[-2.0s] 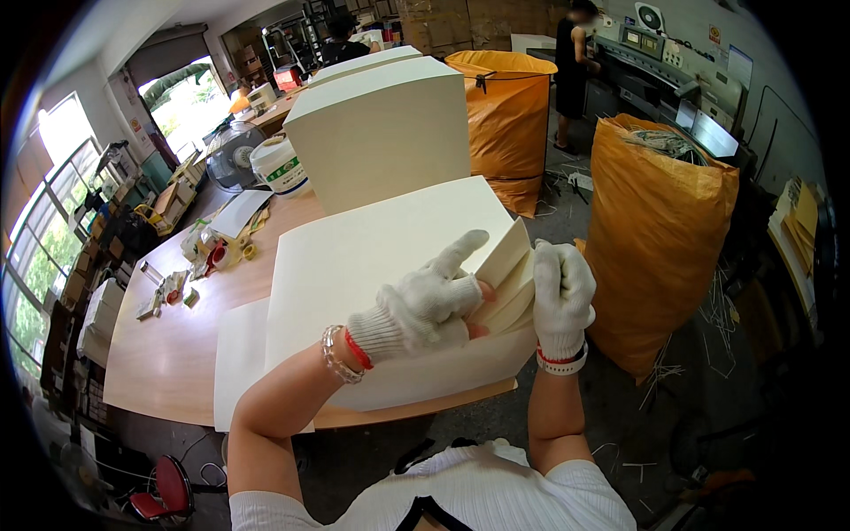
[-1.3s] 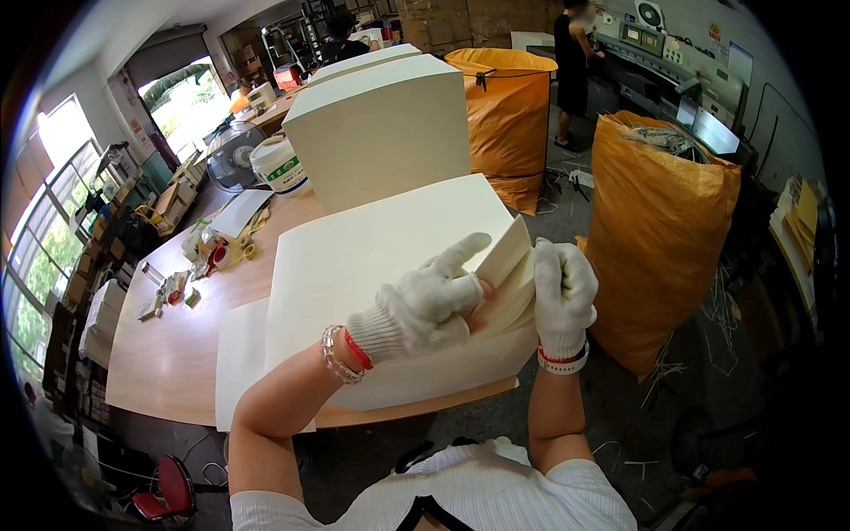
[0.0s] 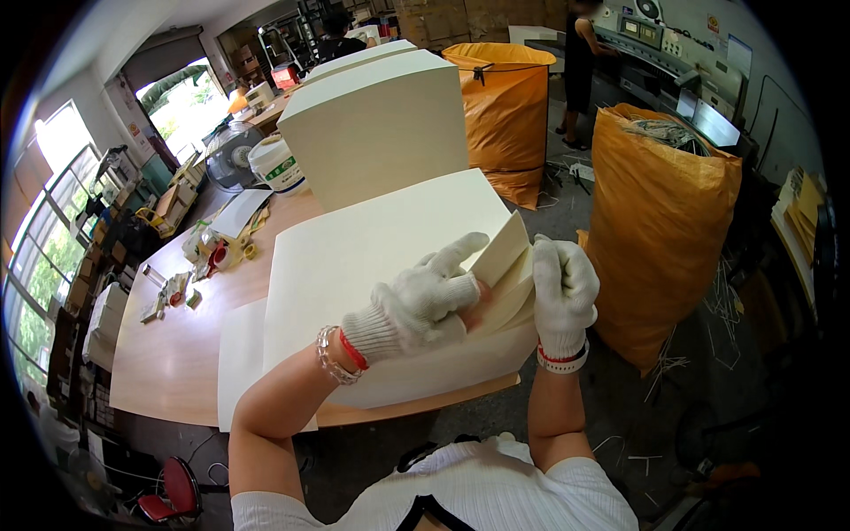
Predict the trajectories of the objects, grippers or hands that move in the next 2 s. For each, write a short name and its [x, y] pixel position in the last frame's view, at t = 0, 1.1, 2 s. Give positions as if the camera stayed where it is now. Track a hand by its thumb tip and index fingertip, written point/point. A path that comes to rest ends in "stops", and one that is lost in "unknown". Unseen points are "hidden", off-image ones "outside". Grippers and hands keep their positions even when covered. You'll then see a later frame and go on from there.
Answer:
bunch of cream paper sheets: [393, 255] [342, 252] [114, 323]
left hand: [460, 320]/[471, 307] [417, 262]/[424, 221] [163, 355]/[125, 345]
right hand: [536, 248]/[540, 260] [491, 300]/[486, 283] [258, 406]/[255, 361]

